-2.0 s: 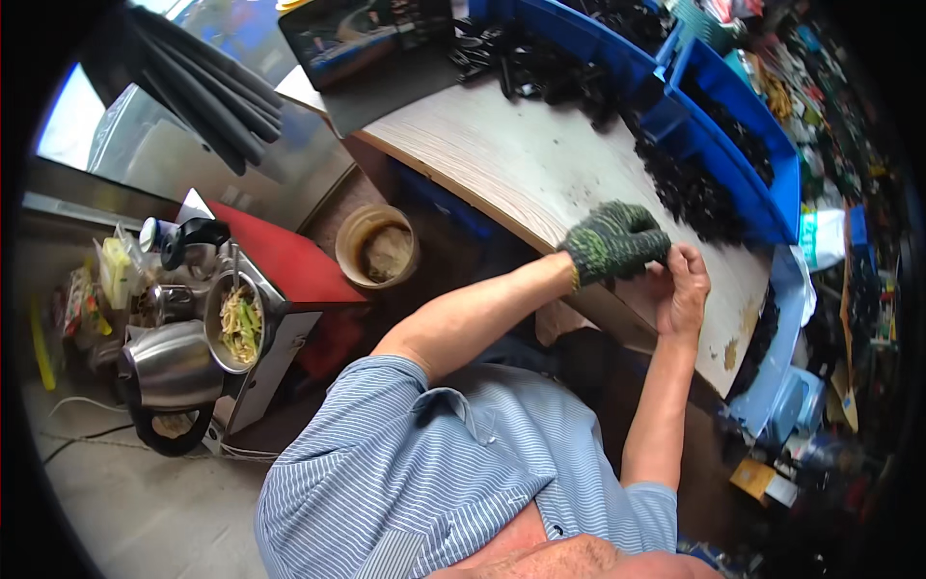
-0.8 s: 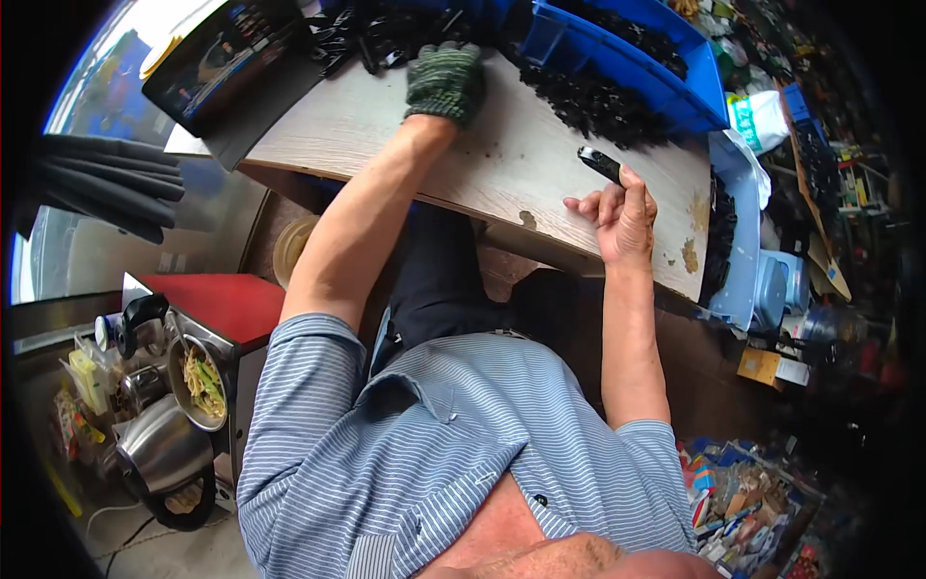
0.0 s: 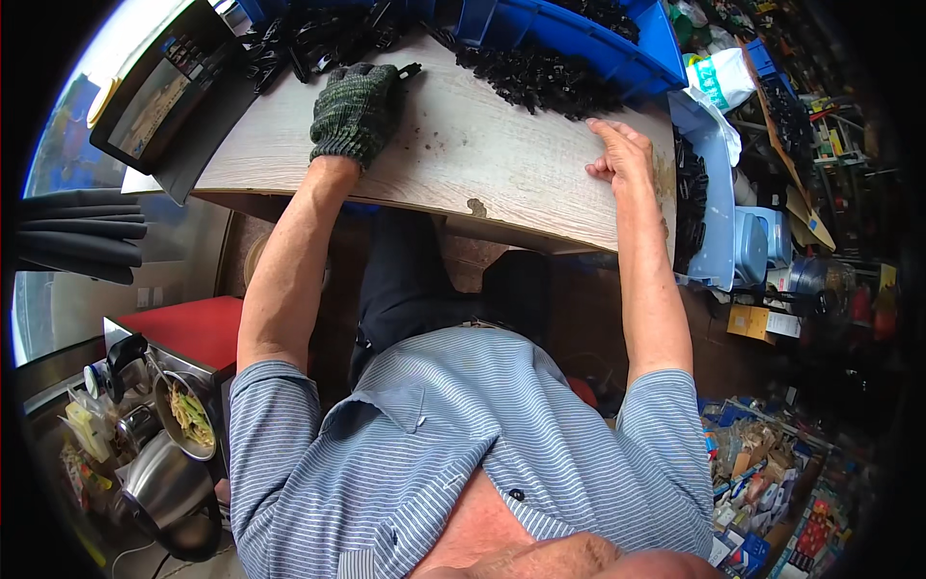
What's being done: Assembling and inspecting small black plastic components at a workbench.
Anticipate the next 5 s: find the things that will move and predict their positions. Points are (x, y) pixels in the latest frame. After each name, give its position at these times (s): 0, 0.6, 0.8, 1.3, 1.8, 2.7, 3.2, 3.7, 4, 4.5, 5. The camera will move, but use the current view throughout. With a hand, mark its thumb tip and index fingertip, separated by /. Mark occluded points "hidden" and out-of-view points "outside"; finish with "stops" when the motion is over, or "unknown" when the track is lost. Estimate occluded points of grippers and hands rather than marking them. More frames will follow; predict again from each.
black oblong plastic shell: (408, 72) (431, 92) (430, 89) (428, 90) (426, 89) (412, 95) (446, 101) (441, 112) (512, 138) (518, 146) (515, 146)
small black ridged plastic insert: hidden hidden hidden hidden hidden (511, 139) (519, 138) (523, 134) (539, 136) hidden hidden
left hand: (399, 84)/(396, 76) (418, 97)/(409, 88) (418, 97)/(410, 87) (418, 97)/(409, 87) (445, 106)/(440, 95) (502, 132)/(508, 128) (446, 100)/(427, 97) (438, 122)/(431, 110) (501, 150)/(496, 127) (525, 153)/(522, 144) (511, 137)/(509, 140)
right hand: (590, 118)/(594, 123) (580, 117)/(583, 122) (579, 116)/(583, 120) (568, 119)/(569, 120) (571, 126)/(575, 131) (511, 148)/(518, 138) (530, 142)/(530, 139) (538, 140)/(536, 136) (545, 143)/(542, 138) (538, 145)/(536, 139) (532, 134)/(532, 149)

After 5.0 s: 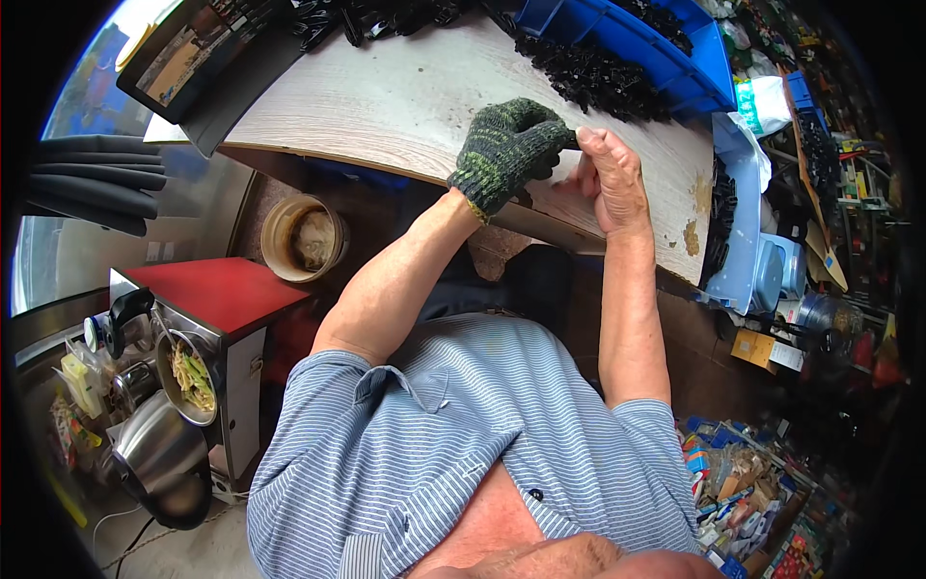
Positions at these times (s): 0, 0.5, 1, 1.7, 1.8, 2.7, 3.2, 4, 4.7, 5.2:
black oblong plastic shell: hidden hidden (505, 46) (491, 77) (503, 85) (490, 84) (490, 84) (515, 127) (568, 143) (573, 149)
left hand: (566, 131)/(562, 134) (565, 121)/(562, 111) (503, 43)/(491, 29) (483, 81)/(482, 72) (491, 86)/(489, 78) (572, 125)/(566, 114) (577, 131)/(576, 132) (516, 122)/(505, 105) (555, 152)/(553, 129) (571, 151)/(565, 146)
right hand: (586, 132)/(582, 146) (586, 141)/(592, 169) (594, 139)/(602, 170) (707, 147)/(690, 159) (680, 130)/(672, 143) (609, 143)/(610, 143) (584, 147)/(588, 138) (599, 143)/(599, 146) (591, 144)/(587, 140) (583, 144)/(583, 139)

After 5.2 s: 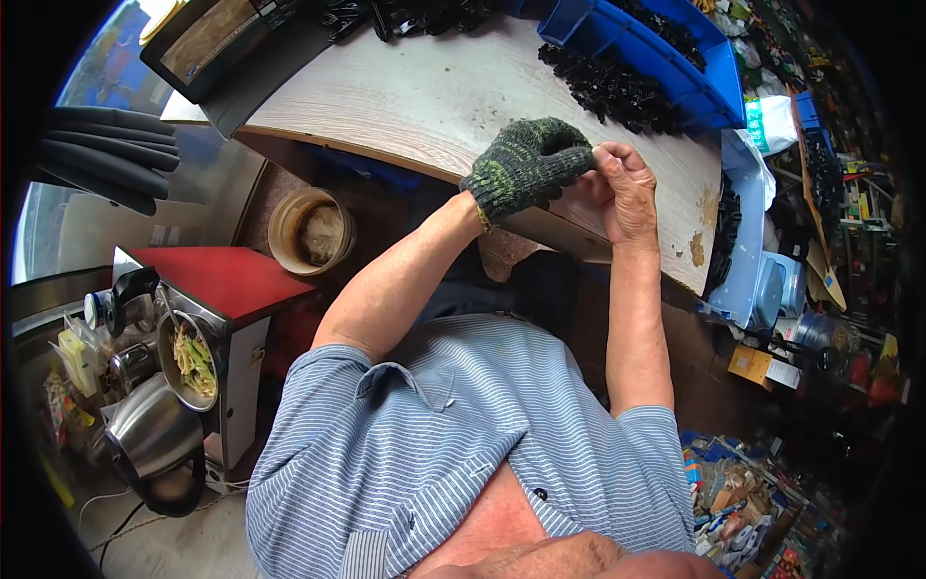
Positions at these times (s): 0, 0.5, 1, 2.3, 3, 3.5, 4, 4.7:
black oblong plastic shell: hidden hidden hidden (516, 90) (506, 91) (506, 91) (518, 91) (599, 155)
left hand: (589, 158)/(581, 154) (575, 144)/(571, 152) (481, 35)/(473, 15) (495, 86)/(493, 69) (609, 149)/(608, 129) (600, 138)/(600, 127) (505, 101)/(494, 90) (599, 160)/(595, 146)
right hand: (599, 152)/(599, 147) (589, 148)/(592, 172) (609, 154)/(613, 183) (642, 121)/(645, 134) (625, 143)/(618, 153) (613, 148)/(610, 144) (622, 153)/(620, 150) (618, 152)/(618, 148)

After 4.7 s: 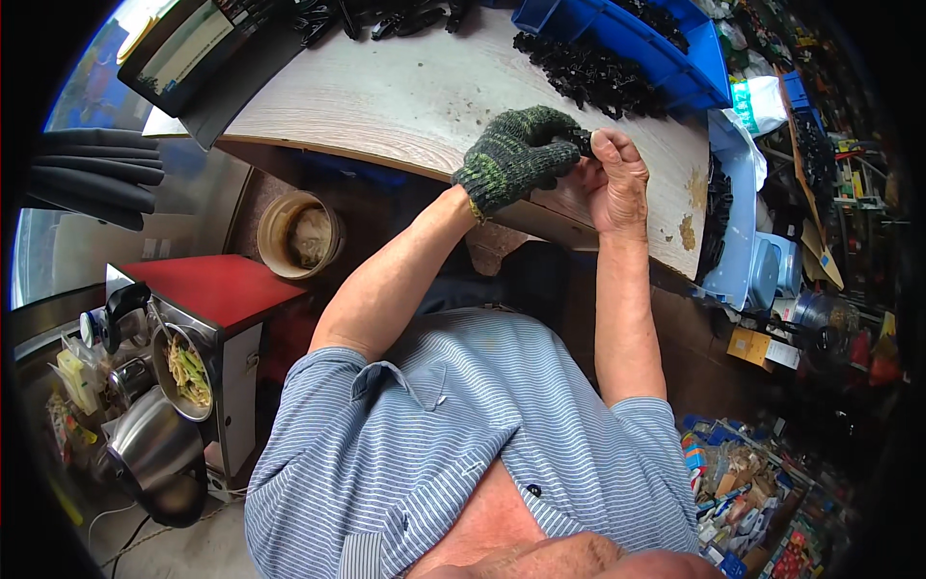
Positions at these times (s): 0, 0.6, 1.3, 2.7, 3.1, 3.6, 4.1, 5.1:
black oblong plastic shell: (580, 142) (580, 141) (611, 139) hidden hidden hidden hidden hidden
black oblong plastic shell: hidden hidden hidden (461, 36) (459, 34) (458, 45) (458, 45) (583, 129)
small black ridged plastic insert: hidden hidden hidden hidden (611, 120) (611, 139) stops
left hand: (579, 147)/(576, 133) (576, 132)/(568, 136) (478, 46)/(467, 25) (451, 47)/(464, 33) (451, 46)/(453, 29) (578, 131)/(587, 99) (599, 129)/(595, 124) (562, 137)/(562, 115)
right hand: (599, 137)/(599, 133) (593, 133)/(589, 133) (638, 140)/(631, 179) (601, 112)/(604, 113) (623, 123)/(620, 129) (625, 137)/(620, 150) (620, 138)/(612, 135) (625, 143)/(621, 137)

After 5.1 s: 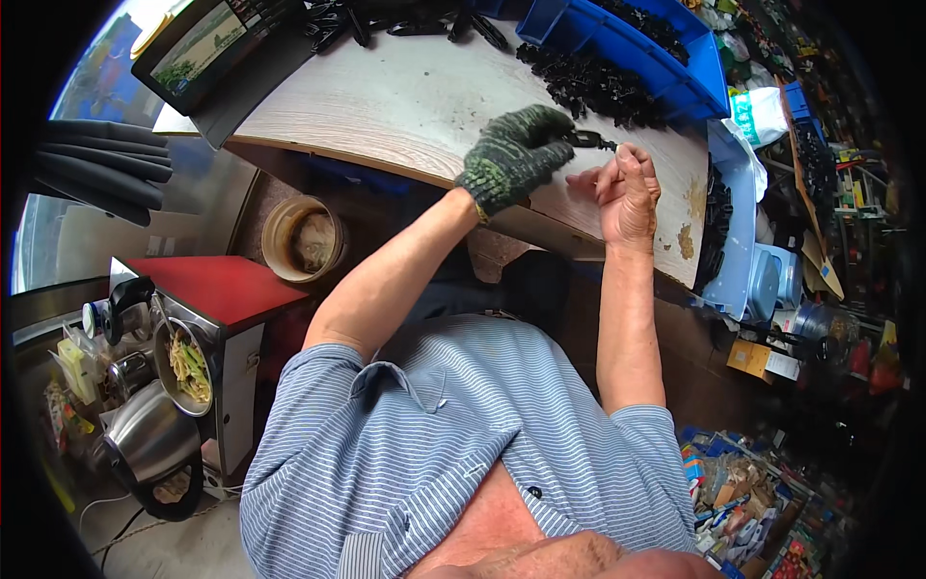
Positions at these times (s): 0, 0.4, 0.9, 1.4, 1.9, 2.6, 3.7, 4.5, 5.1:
black oblong plastic shell: (583, 139) (595, 155) (597, 157) (586, 152) (595, 158) hidden hidden hidden hidden
left hand: (563, 147)/(563, 125) (593, 165)/(588, 150) (597, 156)/(588, 154) (588, 145)/(578, 146) (584, 136)/(577, 130) (559, 106)/(569, 97) (566, 121)/(577, 113) (573, 123)/(579, 112) (571, 111)/(584, 89)
right hand: (624, 152)/(620, 146) (611, 154)/(611, 150) (605, 154)/(605, 149) (600, 146)/(595, 163) (620, 154)/(613, 173) (667, 157)/(663, 166) (605, 128)/(606, 135) (590, 113)/(584, 118) (590, 112)/(586, 117)

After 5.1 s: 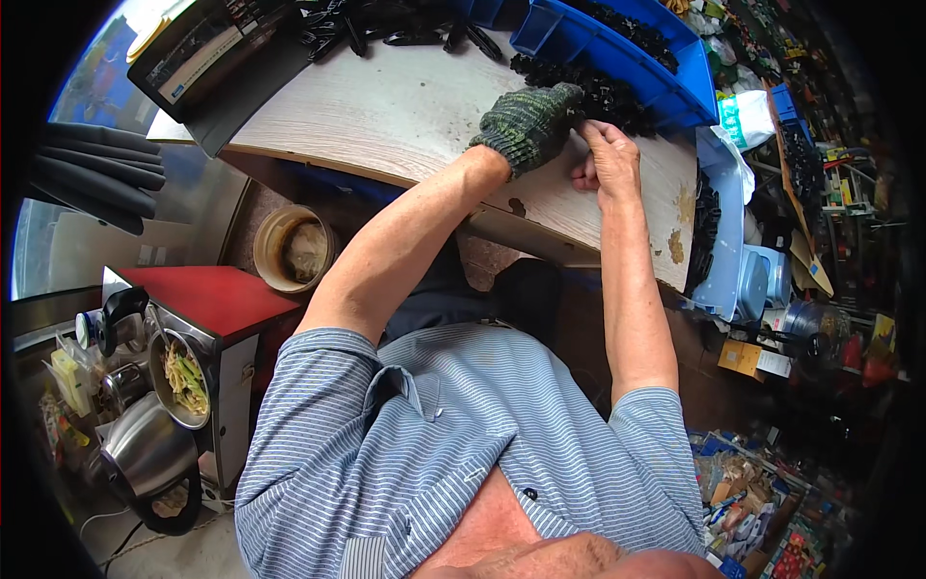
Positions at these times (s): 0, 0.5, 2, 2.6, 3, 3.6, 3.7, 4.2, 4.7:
black oblong plastic shell: hidden hidden hidden (467, 55) (581, 145) (584, 150) (582, 150) (572, 151) (705, 155)
left hand: (564, 120)/(577, 98) (575, 119)/(588, 103) (422, 48)/(419, 35) (450, 68)/(447, 59) (563, 150)/(562, 133) (581, 148)/(574, 143) (579, 143)/(571, 141) (574, 141)/(563, 143) (560, 132)/(555, 120)
right hand: (583, 121)/(578, 126) (599, 123)/(596, 122) (600, 127)/(601, 131) (607, 131)/(605, 134) (605, 143)/(599, 140) (594, 144)/(592, 141) (592, 142)/(590, 141) (580, 140)/(584, 168) (700, 165)/(685, 171)

